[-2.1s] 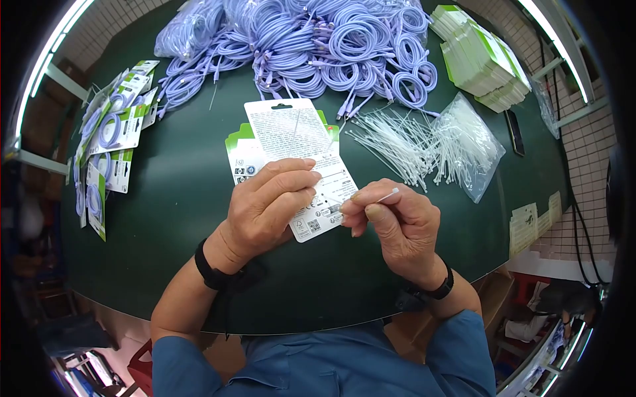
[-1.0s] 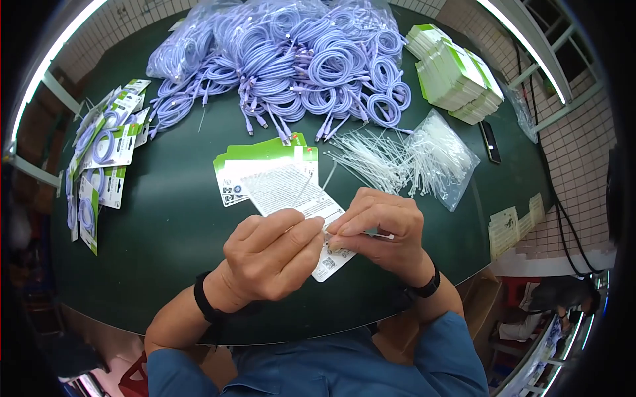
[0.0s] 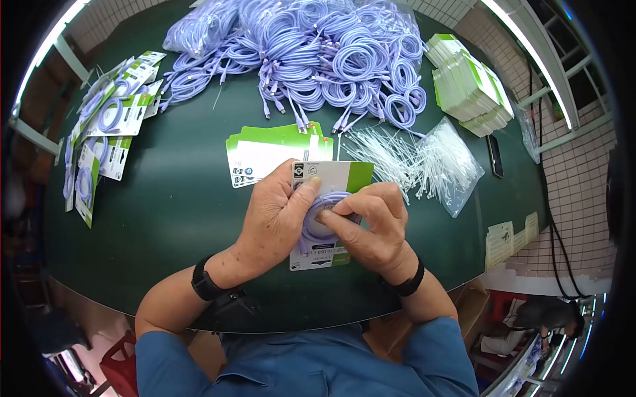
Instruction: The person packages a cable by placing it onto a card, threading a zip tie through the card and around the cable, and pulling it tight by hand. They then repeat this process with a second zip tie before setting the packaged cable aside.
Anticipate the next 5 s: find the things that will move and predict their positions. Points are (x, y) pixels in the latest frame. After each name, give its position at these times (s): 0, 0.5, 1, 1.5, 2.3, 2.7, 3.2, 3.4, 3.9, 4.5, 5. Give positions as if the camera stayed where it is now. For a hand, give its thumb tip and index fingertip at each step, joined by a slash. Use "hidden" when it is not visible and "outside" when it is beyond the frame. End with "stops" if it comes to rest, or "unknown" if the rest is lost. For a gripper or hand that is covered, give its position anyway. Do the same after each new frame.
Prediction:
coiled lavender cable: (326, 217) (325, 218) (331, 209) (330, 201) (328, 203) (330, 209) (330, 216) stops
white zip tie: (324, 212) (324, 213) (335, 204) (330, 212) (327, 223) (327, 230) (348, 202) (348, 203) (343, 214) stops
left hand: (314, 179)/(321, 178) (316, 186)/(324, 182) (328, 201)/(330, 176) (315, 188)/(322, 165) (315, 190)/(320, 168) (319, 197)/(326, 175) (323, 203)/(328, 182) stops
right hand: (340, 218)/(327, 217) (339, 216)/(328, 215) (342, 204)/(344, 203) (328, 235)/(336, 238) (324, 238)/(332, 239) (324, 238)/(329, 231) (347, 201)/(356, 194) (350, 197)/(353, 191) (349, 223)/(344, 214) (345, 214)/(346, 207) (346, 206)/(348, 200)

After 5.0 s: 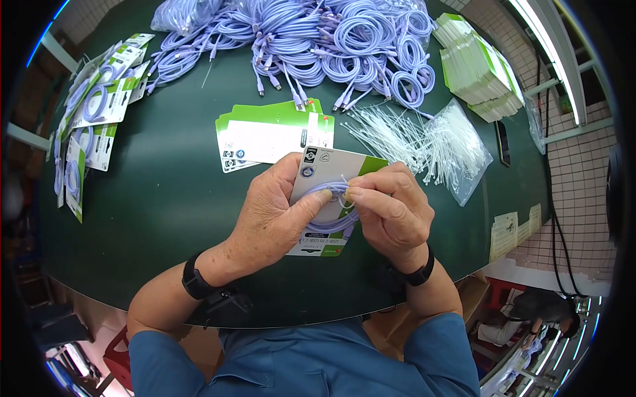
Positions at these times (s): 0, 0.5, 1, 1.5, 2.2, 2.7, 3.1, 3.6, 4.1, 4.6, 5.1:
green and white packaging card: (333, 203) (331, 209) (331, 210) (355, 225) (356, 224) (356, 229) (337, 222) (322, 186) (345, 187) (340, 181) (340, 178)
coiled lavender cable: (330, 206) (329, 211) (332, 210) (358, 230) (359, 230) (358, 233) (340, 226) (325, 181) (348, 182) (344, 175) (343, 172)
white zip tie: (348, 204) (345, 200) (346, 197) (353, 222) (347, 212) (342, 208) (324, 194) (320, 152) (330, 154) (330, 148) (336, 146)
left hand: (328, 193)/(330, 170) (330, 196)/(333, 172) (326, 194)/(327, 170) (340, 219)/(344, 189) (340, 218)/(341, 189) (339, 223)/(340, 193) (333, 201)/(326, 173) (308, 157)/(293, 126) (326, 220)/(345, 203) (330, 207)/(340, 195) (324, 206)/(337, 193)
right hand: (350, 195)/(353, 190) (349, 192)/(349, 189) (357, 188)/(360, 179) (362, 184)/(350, 186) (360, 174)/(358, 180) (352, 167)/(354, 169) (346, 171)/(350, 171) (338, 175)/(330, 167) (359, 172)/(353, 172) (353, 170)/(345, 162) (352, 167)/(362, 143)

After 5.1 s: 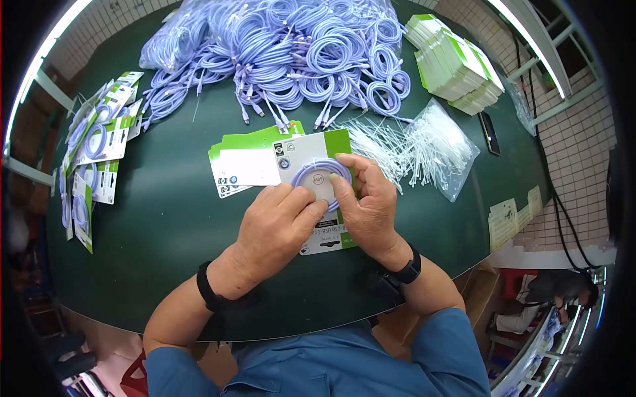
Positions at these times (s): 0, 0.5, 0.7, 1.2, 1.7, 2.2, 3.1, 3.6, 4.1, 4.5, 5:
green and white packaging card: (320, 192) (321, 200) (323, 199) (333, 186) (326, 197) (314, 195) (69, 126) (81, 159) stops
coiled lavender cable: (321, 186) (324, 193) (325, 193) (334, 180) (329, 189) (316, 186) (64, 136) (74, 166) stops
white zip tie: (315, 163) (316, 171) (318, 170) (331, 154) (328, 164) (314, 161) hidden hidden hidden hidden hidden
coiled lavender cable: hidden hidden hidden hidden hidden hidden hidden hidden (275, 89) (271, 69) (283, 107)
left hand: (311, 218)/(320, 205) (312, 231)/(323, 213) (313, 231)/(326, 213) (290, 181)/(280, 149) (314, 207)/(318, 188) (293, 188)/(297, 175) (72, 149)/(84, 141) (214, 109)/(218, 98) (276, 105)/(282, 103) (272, 77)/(266, 69) (261, 109)/(263, 102)
right hand: (332, 180)/(339, 157) (339, 180)/(341, 164) (341, 181)/(342, 165) (351, 167)/(355, 154) (346, 178)/(349, 166) (341, 182)/(339, 159) (323, 196)/(316, 193) (317, 205)/(312, 201) (317, 210)/(315, 204) (315, 213)/(314, 207) (322, 196)/(312, 188)

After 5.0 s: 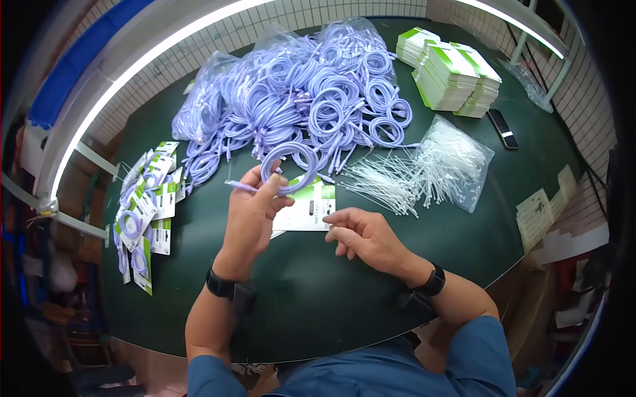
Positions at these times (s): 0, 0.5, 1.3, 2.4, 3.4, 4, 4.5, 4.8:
coiled lavender cable: (289, 167) (321, 221) (318, 226) (326, 207) (326, 254) (323, 238) (322, 226) (327, 229)
left hand: (271, 173)/(274, 165) (308, 228)/(310, 212) (330, 252)/(327, 229) (327, 247)/(331, 229) (318, 244)/(325, 234) (310, 227)/(290, 193) (344, 256)/(345, 222) (341, 255)/(344, 237)
right hand: (333, 232)/(326, 228) (343, 221)/(330, 214) (344, 215)/(320, 217) (346, 209)/(332, 202) (329, 249)/(341, 259) (331, 237)/(340, 249) (335, 225)/(334, 228) (339, 223)/(335, 205)

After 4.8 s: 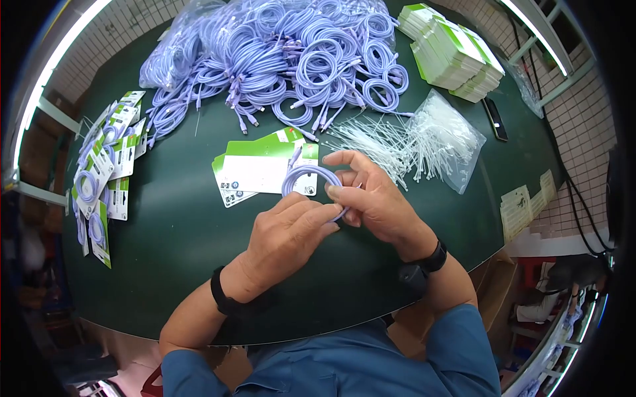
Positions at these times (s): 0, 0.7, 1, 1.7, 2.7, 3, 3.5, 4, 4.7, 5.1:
coiled lavender cable: (313, 195) (314, 206) (319, 206) (316, 203) (349, 154) (354, 144) (321, 167) (332, 152) (321, 183) (312, 185)
green and white packaging card: (269, 168) (269, 168) (269, 168) (269, 168) (278, 145) (240, 160) (294, 213) (294, 215) (318, 196) (309, 194)
small stack of green and white cards: (240, 182) (240, 182) (240, 182) (240, 182) (283, 166) (255, 172) stops
left hand: (327, 226)/(336, 206) (311, 240)/(323, 236) (311, 240)/(323, 235) (306, 240)/(317, 235) (271, 170)/(274, 148) (231, 170)/(238, 159) (296, 224)/(293, 222) (287, 230)/(302, 226) (316, 220)/(326, 205) (315, 214)/(320, 199)
right hand: (329, 189)/(323, 167) (332, 236)/(321, 216) (341, 248)/(331, 223) (334, 236)/(332, 222) (357, 186)/(355, 170) (361, 178)/(359, 161) (322, 200)/(322, 187) (326, 184)/(331, 174) (333, 223)/(328, 210) (324, 225)/(319, 210)

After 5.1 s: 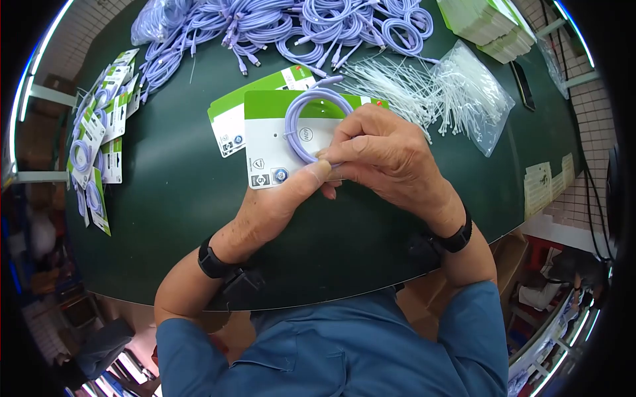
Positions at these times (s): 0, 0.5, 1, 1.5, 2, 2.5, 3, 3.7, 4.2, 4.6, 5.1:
coiled lavender cable: (320, 127) (307, 137) (306, 140) (304, 140) (259, 111) (238, 102) (222, 97) (396, 241) (399, 247) (401, 264) (414, 290)
green and white packaging card: (316, 138) (295, 146) (298, 147) (299, 144) (268, 115) (255, 107) (241, 103) (351, 229) (351, 236) (351, 243) (350, 260)
white zip tie: hidden hidden hidden hidden hidden (363, 107) (357, 119) (379, 120) (370, 122) (365, 143) (396, 206)
left hand: (323, 163)/(331, 145) (302, 139)/(299, 129) (299, 145)/(302, 137) (295, 148)/(295, 125) (256, 119)/(255, 103) (234, 111)/(236, 104) (218, 111)/(214, 100) (320, 223)/(337, 213) (323, 229)/(338, 219) (326, 237)/(340, 226) (327, 253)/(340, 242)
right hand: (334, 177)/(328, 158) (313, 187)/(305, 162) unknown

